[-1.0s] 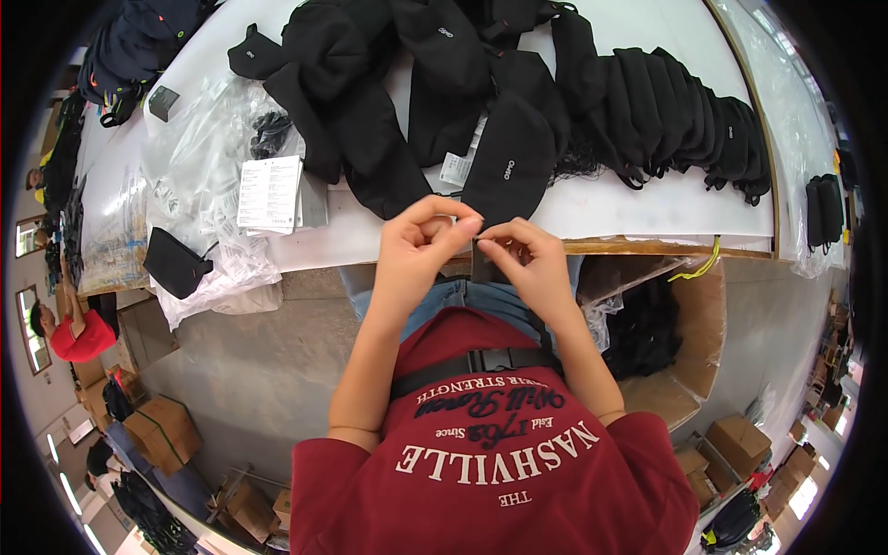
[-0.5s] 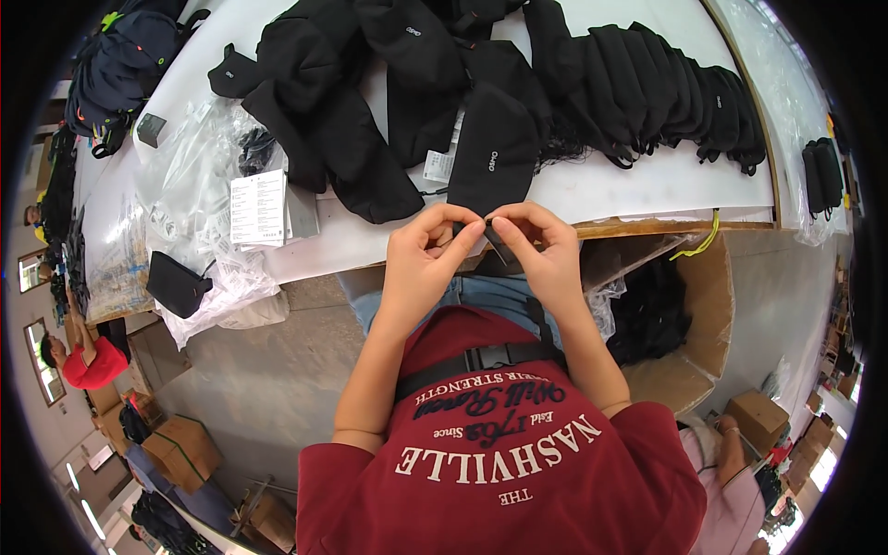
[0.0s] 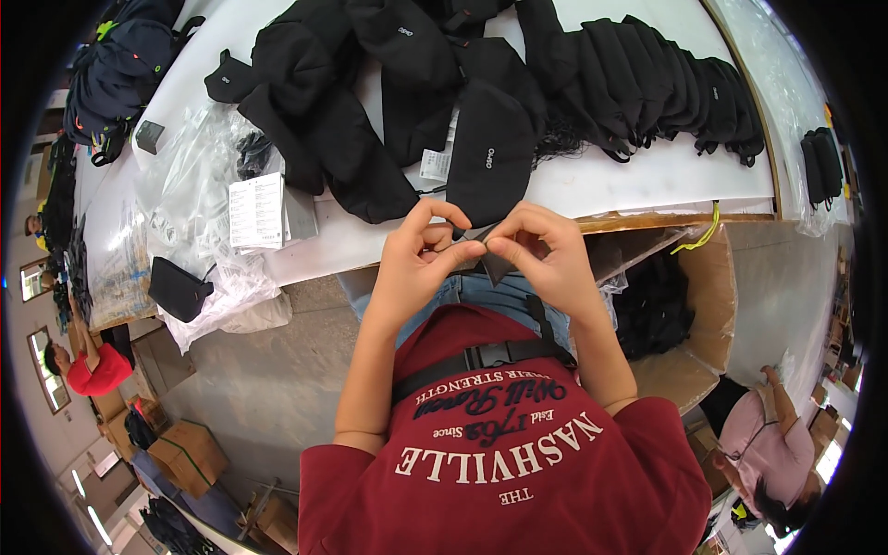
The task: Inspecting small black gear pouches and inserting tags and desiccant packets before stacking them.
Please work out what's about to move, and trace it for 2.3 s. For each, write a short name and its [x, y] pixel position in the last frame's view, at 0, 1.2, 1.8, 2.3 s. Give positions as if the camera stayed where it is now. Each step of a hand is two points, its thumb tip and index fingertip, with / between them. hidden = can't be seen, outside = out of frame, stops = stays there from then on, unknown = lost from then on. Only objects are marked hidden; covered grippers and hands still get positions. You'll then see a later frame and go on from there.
black gear pouch with white logo: [491, 153] [484, 219] [472, 264] [440, 222]
small dark gray hang tag: [494, 261] hidden hidden [523, 237]
left hand: [474, 237]/[461, 232] [468, 255]/[478, 233] [457, 310]/[464, 291] [429, 267]/[414, 258]
right hand: [490, 242]/[494, 240] [518, 253]/[528, 242] [482, 222]/[482, 210] [498, 264]/[493, 222]

